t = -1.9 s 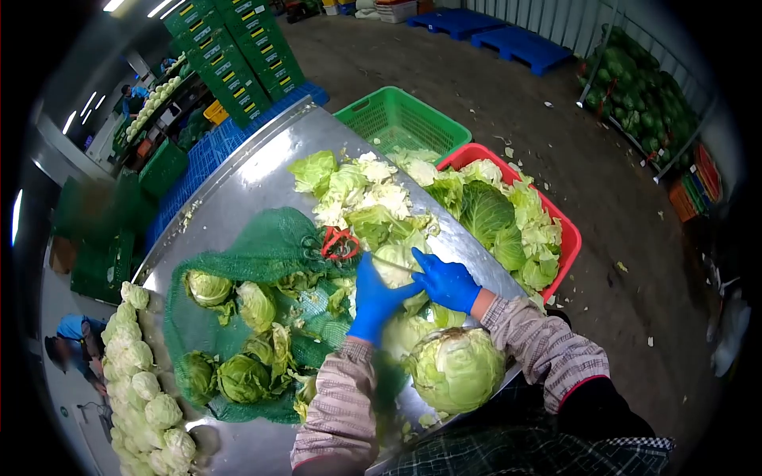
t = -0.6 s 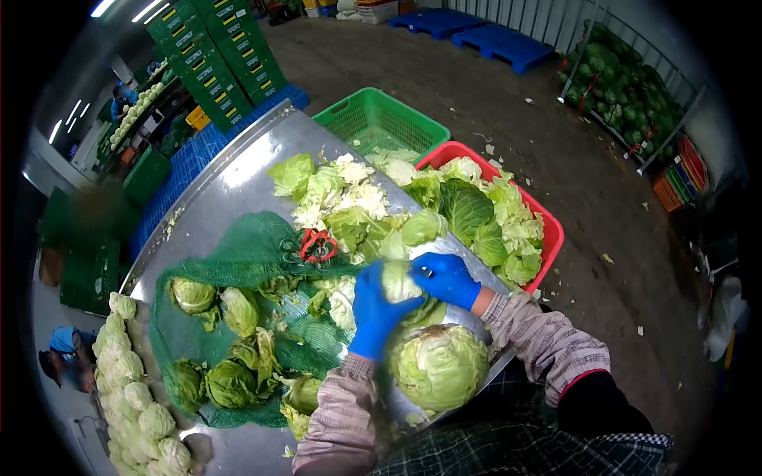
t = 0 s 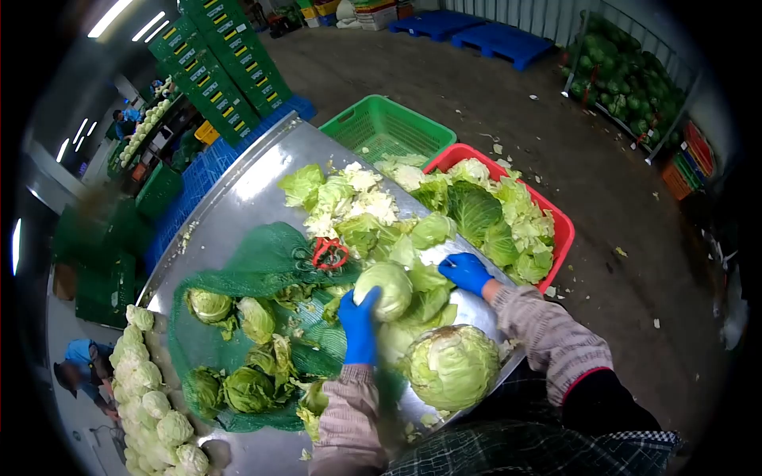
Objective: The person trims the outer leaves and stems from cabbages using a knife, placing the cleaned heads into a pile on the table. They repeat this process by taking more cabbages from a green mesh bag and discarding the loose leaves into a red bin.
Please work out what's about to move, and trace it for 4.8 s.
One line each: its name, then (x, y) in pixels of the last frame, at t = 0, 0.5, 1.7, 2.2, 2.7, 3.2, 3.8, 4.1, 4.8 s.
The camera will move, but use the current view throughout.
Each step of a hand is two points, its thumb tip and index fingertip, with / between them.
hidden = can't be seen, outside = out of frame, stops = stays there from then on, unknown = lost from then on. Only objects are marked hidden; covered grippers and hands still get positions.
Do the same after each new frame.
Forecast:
knife: hidden (417, 288) hidden hidden (441, 264) (416, 234) (373, 330) (451, 251) hidden
small green cabbage: (383, 290) (374, 294) (420, 285) (415, 293) (402, 296) (411, 307) (376, 297) (345, 323) (215, 462)
left hand: (378, 290)/(365, 283) (333, 301)/(364, 275) (445, 302)/(396, 270) (443, 306)/(393, 277) (419, 301)/(388, 286) (416, 322)/(376, 279) (342, 311)/(359, 285) (329, 325)/(335, 296) (213, 470)/(211, 456)
right hand: (435, 268)/(440, 266) (400, 299)/(402, 258) (432, 275)/(434, 263) (435, 281)/(437, 270) (448, 276)/(450, 273) (417, 277)/(416, 250) (397, 338)/(402, 282) (432, 273)/(436, 248) (485, 313)/(475, 316)

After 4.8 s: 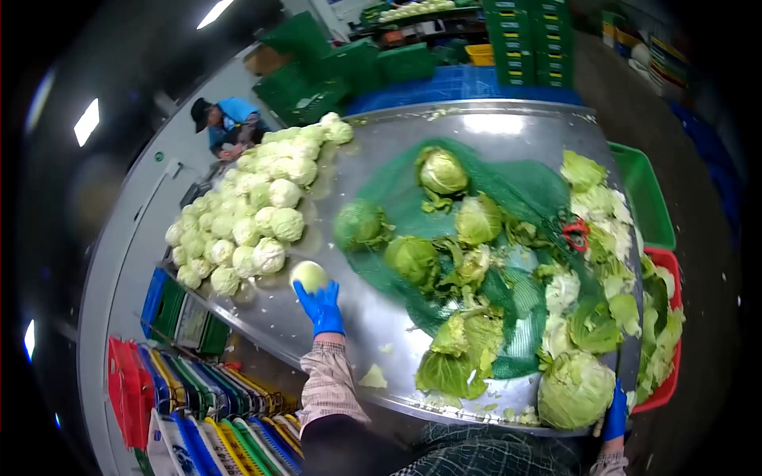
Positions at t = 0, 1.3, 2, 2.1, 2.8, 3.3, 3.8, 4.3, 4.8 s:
knife: hidden (611, 368) (607, 360) (606, 359) (602, 352) (622, 347) (625, 328) (607, 362) (615, 337)
large pale cabbage: (576, 389) (576, 361) (578, 342) (574, 339) (568, 348) (592, 350) (583, 360) (573, 365) (580, 361)
left hand: (301, 283)/(310, 272) (596, 384)/(589, 329) (608, 324)/(594, 304) (598, 322)/(580, 295) (584, 336)/(578, 306) (615, 347)/(604, 318) (592, 378)/(582, 328) (599, 370)/(596, 320) (605, 366)/(593, 318)
right hand: (613, 380)/(603, 375) (606, 403)/(619, 382) (589, 372)/(591, 368) (592, 374)/(595, 368) (602, 358)/(591, 359) (621, 366)/(635, 352) (624, 338)/(626, 331) (602, 383)/(621, 368) (614, 354)/(609, 357)

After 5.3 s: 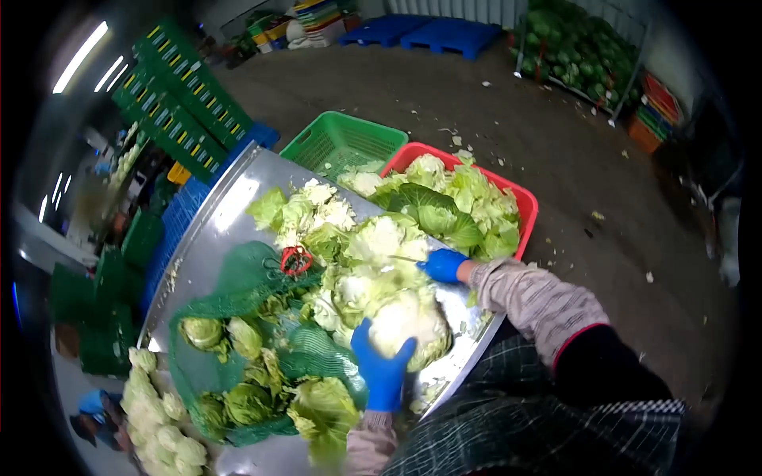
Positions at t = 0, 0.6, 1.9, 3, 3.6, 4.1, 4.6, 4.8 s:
knife: (411, 259) (416, 304) (366, 260) (406, 273) (403, 292) (399, 259) (377, 253) hidden
large pale cabbage: (406, 330) (408, 320) (391, 333) (402, 317) (394, 302) (398, 300) (389, 325) (398, 314)
left hand: (414, 342)/(368, 323) (421, 321)/(355, 300) (403, 356)/(354, 312) (426, 341)/(368, 323) (414, 311)/(367, 281) (425, 311)/(372, 283) (402, 347)/(352, 322) (408, 334)/(373, 289)
right hand: (416, 271)/(422, 266) (434, 318)/(441, 283) (374, 276)/(384, 263) (406, 282)/(416, 276) (416, 301)/(421, 271) (413, 271)/(417, 266) (384, 272)/(393, 258) (403, 282)/(409, 264)

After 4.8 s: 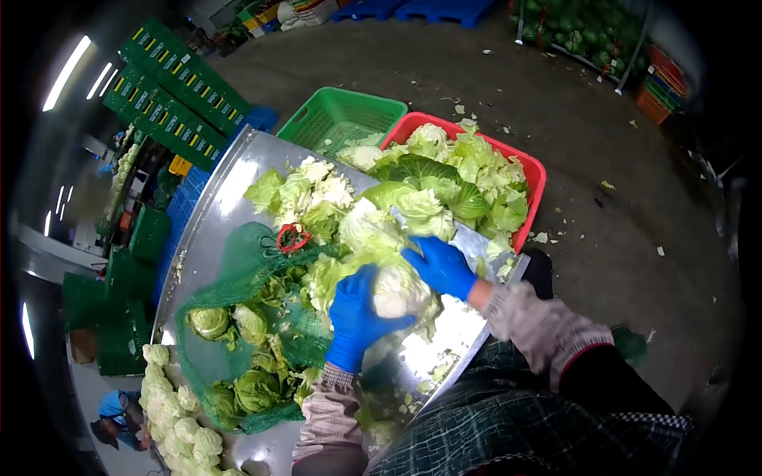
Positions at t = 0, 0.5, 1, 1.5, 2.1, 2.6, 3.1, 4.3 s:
knife: hidden hidden hidden (378, 234) (380, 249) (390, 229) hidden hidden
large pale cabbage: (398, 294) (388, 308) (373, 323) (382, 335) (388, 341) (374, 345) (372, 326) (381, 296)
left hand: (409, 315)/(371, 269) (404, 331)/(350, 305) (366, 322)/(336, 309) (392, 342)/(349, 319) (405, 356)/(358, 331) (378, 363)/(338, 339) (371, 330)/(340, 318) (404, 319)/(346, 299)
right hand: (402, 260)/(409, 240) (408, 271)/(420, 276) (389, 293)/(406, 282) (390, 270)/(399, 236) (384, 270)/(399, 259) (400, 258)/(407, 244) (400, 305)/(393, 284) (385, 264)/(389, 244)

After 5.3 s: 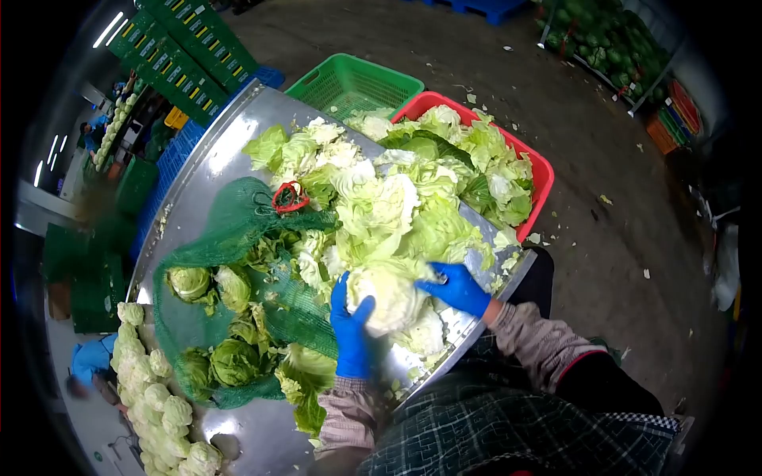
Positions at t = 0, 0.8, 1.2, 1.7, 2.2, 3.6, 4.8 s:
knife: hidden hidden (427, 243) (434, 225) hidden (439, 237) hidden
large pale cabbage: (386, 297) (390, 271) (410, 249) (427, 243) (402, 284) (393, 290) (413, 259)
left hand: (375, 303)/(349, 273) (392, 301)/(363, 291) (435, 260)/(379, 215) (455, 250)/(404, 224) (413, 316)/(369, 258) (412, 311)/(356, 284) (447, 282)/(381, 251)
right hand: (414, 292)/(417, 263) (415, 264)/(414, 242) (455, 269)/(449, 248) (465, 240)/(464, 233) (424, 261)/(420, 249) (438, 258)/(440, 253) (444, 257)/(446, 252)

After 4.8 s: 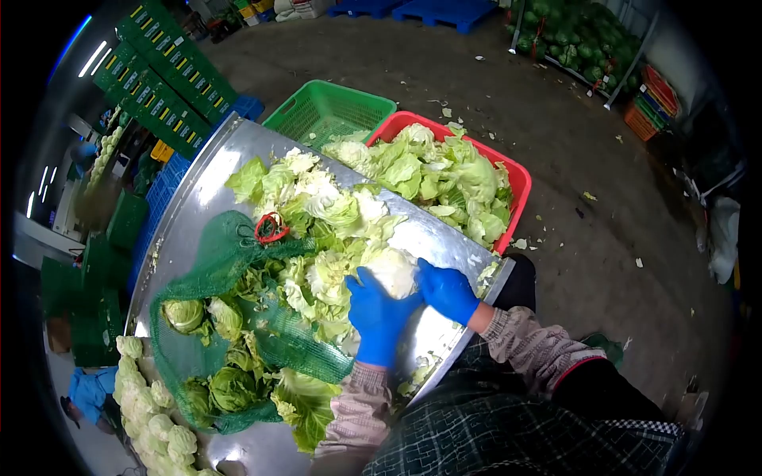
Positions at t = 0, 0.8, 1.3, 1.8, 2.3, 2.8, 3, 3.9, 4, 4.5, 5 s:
knife: hidden hidden (315, 328) (322, 302) (317, 336) (356, 339) (337, 272) (453, 300) (451, 297) (424, 286) hidden
large pale cabbage: (389, 278) (344, 330) (321, 350) (316, 374) (318, 393) (328, 384) (323, 396) outside outside (289, 455) (293, 455)
left hand: (423, 297)/(358, 274) (299, 337)/(311, 311) (305, 372)/(280, 326) (264, 390)/(285, 350) (281, 412)/(294, 387) (291, 395)/(304, 373) (292, 413)/(297, 391) outside outside outside/(282, 455) outside/(288, 457)
right hand: (419, 274)/(421, 269) (375, 282)/(377, 268) (338, 338)/(335, 305) (332, 356)/(329, 327) (329, 362)/(335, 359) (340, 350)/(335, 332) (344, 316)/(347, 307) (428, 281)/(431, 284) (430, 282)/(433, 284) (420, 304)/(430, 306) (422, 298)/(434, 294)

